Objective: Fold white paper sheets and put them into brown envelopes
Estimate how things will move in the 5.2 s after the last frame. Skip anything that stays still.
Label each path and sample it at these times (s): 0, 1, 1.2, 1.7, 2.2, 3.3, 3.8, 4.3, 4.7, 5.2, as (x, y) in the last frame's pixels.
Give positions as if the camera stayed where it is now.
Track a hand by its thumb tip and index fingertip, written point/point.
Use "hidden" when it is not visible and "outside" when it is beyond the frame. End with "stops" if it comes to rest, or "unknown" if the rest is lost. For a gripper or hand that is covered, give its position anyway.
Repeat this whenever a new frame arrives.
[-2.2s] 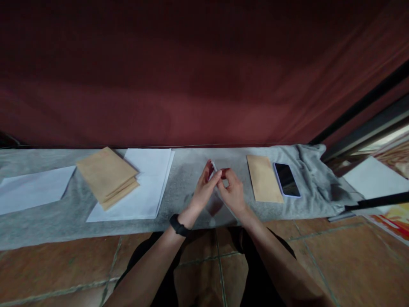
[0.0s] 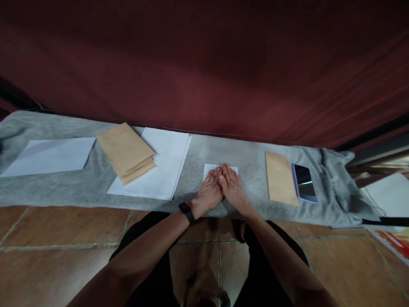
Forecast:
left hand: (223, 188)/(228, 173) (219, 183)/(213, 167) (219, 183)/(213, 167) (221, 184)/(220, 170) (221, 186)/(216, 169) (217, 186)/(221, 172) (219, 186)/(219, 172) (221, 186)/(220, 171) (220, 183)/(217, 168) (216, 176)/(215, 164)
right hand: (221, 178)/(221, 168) (228, 182)/(234, 169) (230, 181)/(235, 169) (225, 182)/(224, 170) (225, 183)/(228, 170) (219, 183)/(221, 171) (224, 184)/(228, 171) (230, 183)/(234, 171) (231, 182)/(235, 170) (234, 182)/(237, 170)

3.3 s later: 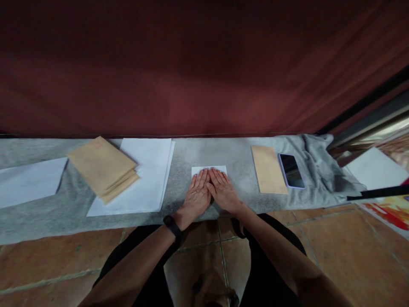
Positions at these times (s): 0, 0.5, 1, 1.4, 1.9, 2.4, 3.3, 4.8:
left hand: (207, 189)/(210, 174) (209, 188)/(208, 174) (212, 188)/(209, 173) (210, 185)/(206, 171) (205, 179)/(202, 167) (202, 175)/(202, 166) (201, 174)/(201, 175) (205, 170)/(203, 172)
right hand: (209, 185)/(209, 172) (215, 185)/(216, 171) (220, 184)/(223, 170) (221, 182)/(224, 170) (224, 181)/(225, 169) (213, 186)/(214, 172) (220, 183)/(222, 170) (227, 165)/(215, 174)

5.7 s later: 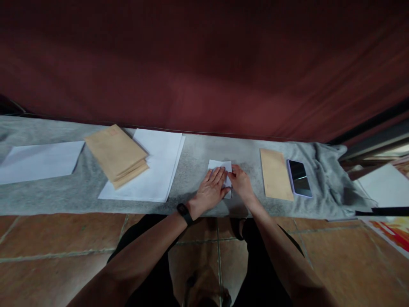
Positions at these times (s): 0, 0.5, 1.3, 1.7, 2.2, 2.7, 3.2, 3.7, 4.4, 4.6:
left hand: (228, 189)/(226, 173) (230, 199)/(230, 183) (233, 217)/(233, 197) (234, 229)/(239, 203) (222, 184)/(224, 176) (223, 179)/(221, 168) (225, 184)/(228, 171) (230, 210)/(232, 194) (232, 228)/(239, 209) (223, 196)/(229, 195)
right hand: (231, 173)/(227, 167) (232, 174)/(229, 167) (214, 178)/(210, 171) (214, 175)/(212, 164) (214, 186)/(210, 171) (209, 205)/(204, 191) (224, 186)/(220, 200) (221, 179)/(213, 178) (213, 177)/(211, 166) (214, 174)/(213, 163)

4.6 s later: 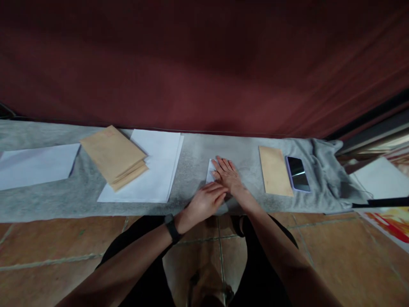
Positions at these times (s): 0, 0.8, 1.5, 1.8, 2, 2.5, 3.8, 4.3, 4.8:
left hand: (224, 194)/(230, 193) (214, 179)/(216, 177) (213, 184)/(217, 186) (209, 187)/(217, 181) (215, 183)/(216, 168) (218, 183)/(208, 167) (217, 184)/(210, 167) (213, 185)/(209, 167) (209, 182)/(202, 165)
right hand: (214, 173)/(213, 162) (218, 168)/(218, 159) (232, 165)/(228, 157) (217, 177)/(213, 167) (216, 181)/(213, 168) (218, 179)/(219, 166) (221, 181)/(217, 169) (221, 180)/(223, 167) (223, 180)/(227, 167)

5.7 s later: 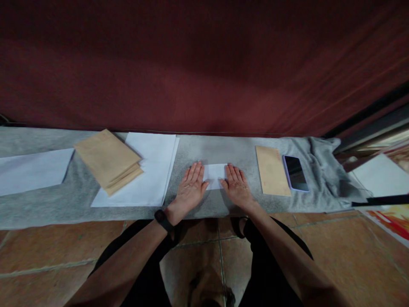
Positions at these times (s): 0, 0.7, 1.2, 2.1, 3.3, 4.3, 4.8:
folded white paper sheet: (212, 177) (212, 177) (212, 177) (211, 187) (209, 183) (206, 179) (206, 179)
left hand: (206, 183)/(203, 168) (215, 184)/(211, 169) (208, 183)/(210, 169) (209, 182)/(206, 169) (206, 183)/(203, 169) (170, 164)/(165, 153) (125, 167)/(127, 168)
right hand: (222, 180)/(226, 167) (222, 179)/(227, 167) (211, 183)/(212, 170) (215, 180)/(222, 168) (210, 181)/(209, 171) (220, 176)/(225, 165) (217, 177)/(218, 166)

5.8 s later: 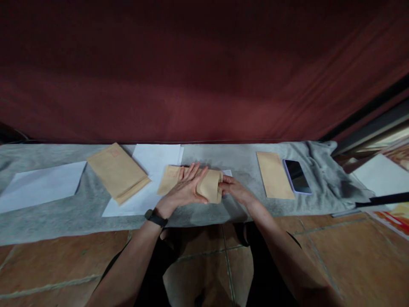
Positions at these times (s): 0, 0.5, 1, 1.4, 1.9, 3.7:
brown envelope: (190, 183) (196, 185) (197, 184) (200, 187) (208, 183) (212, 196)
left hand: (206, 202)/(207, 169) (206, 201)/(211, 169) (211, 202)/(212, 170) (214, 205)/(217, 173) (209, 203)/(214, 172) (214, 216)/(222, 184)
right hand: (218, 187)/(213, 183) (221, 181)/(220, 178) (225, 179)/(224, 176) (223, 180)/(219, 179) (227, 177)/(222, 180) unknown

